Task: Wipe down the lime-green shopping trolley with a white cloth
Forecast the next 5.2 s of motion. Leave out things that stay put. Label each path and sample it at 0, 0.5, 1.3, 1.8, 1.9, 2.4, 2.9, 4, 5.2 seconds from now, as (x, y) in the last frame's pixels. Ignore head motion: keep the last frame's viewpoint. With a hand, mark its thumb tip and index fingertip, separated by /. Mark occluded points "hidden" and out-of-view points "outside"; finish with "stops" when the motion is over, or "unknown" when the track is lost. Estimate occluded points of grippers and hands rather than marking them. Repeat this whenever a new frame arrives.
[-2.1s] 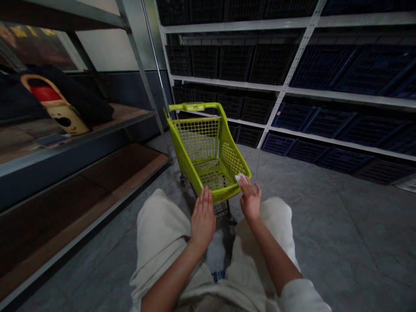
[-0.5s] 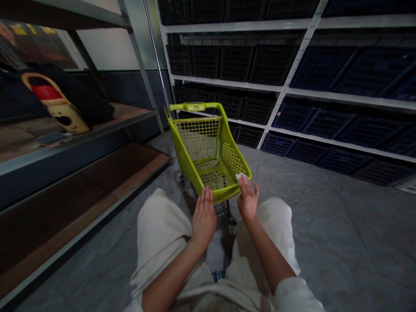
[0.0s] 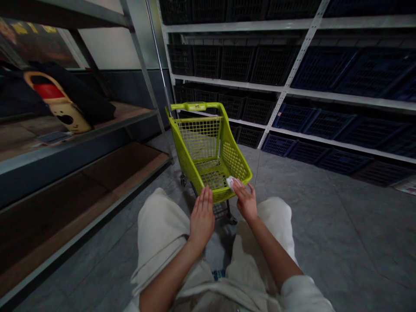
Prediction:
small white cloth: (231, 181) (216, 185) (213, 186) (246, 175) (237, 179) (238, 180) (215, 187) (246, 176) (215, 186)
right hand: (242, 198)/(231, 182) (224, 204)/(214, 187) (219, 204)/(209, 188) (253, 192)/(245, 175) (242, 195)/(234, 178) (248, 193)/(238, 180) (221, 206)/(209, 190) (254, 190)/(244, 175) (219, 205)/(210, 189)

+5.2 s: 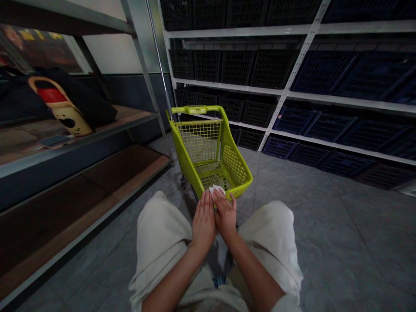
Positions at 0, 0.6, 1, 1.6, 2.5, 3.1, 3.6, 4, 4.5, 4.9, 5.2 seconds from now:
small white cloth: (216, 190) (230, 186) (236, 185) (215, 191) (232, 186) (215, 191) (227, 187) (238, 184) (215, 190) (244, 180) (215, 189)
right hand: (220, 209)/(210, 193) (234, 204)/(226, 187) (246, 201)/(236, 186) (226, 208)/(212, 195) (244, 202)/(232, 187) (224, 210)/(210, 194) (233, 203)/(224, 187) (249, 198)/(238, 184) (220, 209)/(208, 193) (250, 195)/(241, 181) (220, 207)/(209, 191)

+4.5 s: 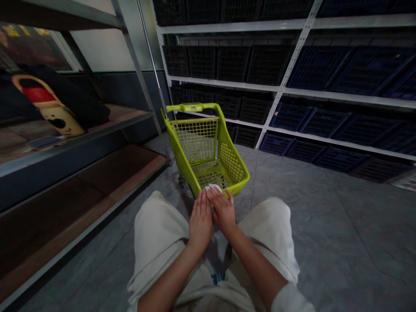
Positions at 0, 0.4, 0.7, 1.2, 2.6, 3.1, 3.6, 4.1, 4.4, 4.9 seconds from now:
lime-green shopping trolley: (205, 157) (205, 157) (205, 157) (206, 157) (210, 155) (220, 153) (232, 155) (237, 159) (240, 160) (244, 162)
small white cloth: (213, 188) (241, 178) (212, 187) (241, 177) (225, 181) (202, 179) (236, 164) (239, 171) (211, 185) (235, 179)
left hand: (208, 211)/(208, 192) (208, 212)/(210, 193) (208, 210)/(209, 192) (208, 211)/(209, 192) (189, 193)/(186, 174) (194, 189)/(199, 173) (197, 187)/(202, 174) (210, 209)/(212, 187) (209, 210)/(210, 188) (214, 214)/(215, 194)
right hand: (217, 207)/(205, 191) (247, 192)/(239, 178) (218, 205)/(206, 190) (247, 192)/(239, 178) (231, 191)/(222, 181) (207, 189)/(198, 181) (245, 171)/(235, 164) (246, 180)/(237, 170) (220, 199)/(208, 189) (241, 192)/(230, 178)

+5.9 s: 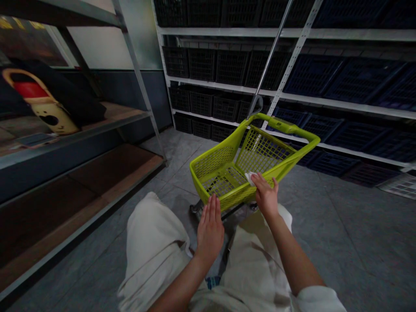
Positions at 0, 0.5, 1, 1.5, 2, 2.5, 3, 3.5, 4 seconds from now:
left hand: (218, 220)/(219, 199) (220, 221)/(221, 200) (222, 222)/(224, 200) (223, 223)/(224, 201) (232, 221)/(224, 200) (234, 222)/(224, 201) (241, 228)/(225, 202) (234, 224)/(227, 202) (229, 223)/(227, 202)

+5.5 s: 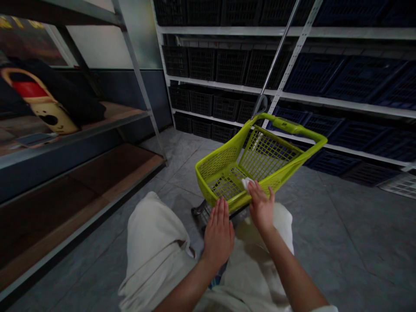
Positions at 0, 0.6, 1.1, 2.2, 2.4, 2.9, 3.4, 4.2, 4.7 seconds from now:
small white cloth: (246, 183) (227, 195) (227, 195) (247, 185) (242, 186) (238, 188) (233, 192) (251, 184) (248, 184)
right hand: (254, 201)/(245, 184) (243, 210)/(228, 197) (242, 210)/(227, 198) (258, 200)/(245, 185) (253, 204)/(242, 187) (250, 205)/(237, 190) (247, 208)/(234, 193) (260, 200)/(249, 184) (257, 201)/(247, 185)

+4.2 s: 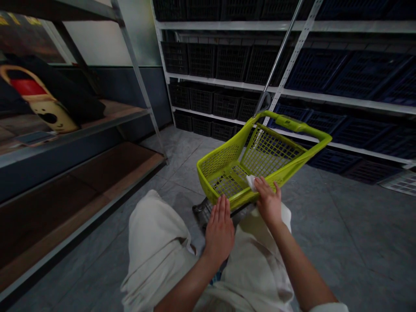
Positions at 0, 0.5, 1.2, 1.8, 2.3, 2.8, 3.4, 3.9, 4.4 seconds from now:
small white cloth: (252, 182) (249, 181) (228, 192) (238, 187) (258, 179) (240, 187) (228, 193) (236, 188) (256, 179)
right hand: (262, 198)/(250, 182) (258, 199)/(248, 183) (239, 210)/(226, 197) (248, 207)/(237, 190) (268, 193)/(260, 178) (254, 201)/(241, 190) (243, 207)/(229, 197) (248, 206)/(235, 190) (267, 194)/(257, 179)

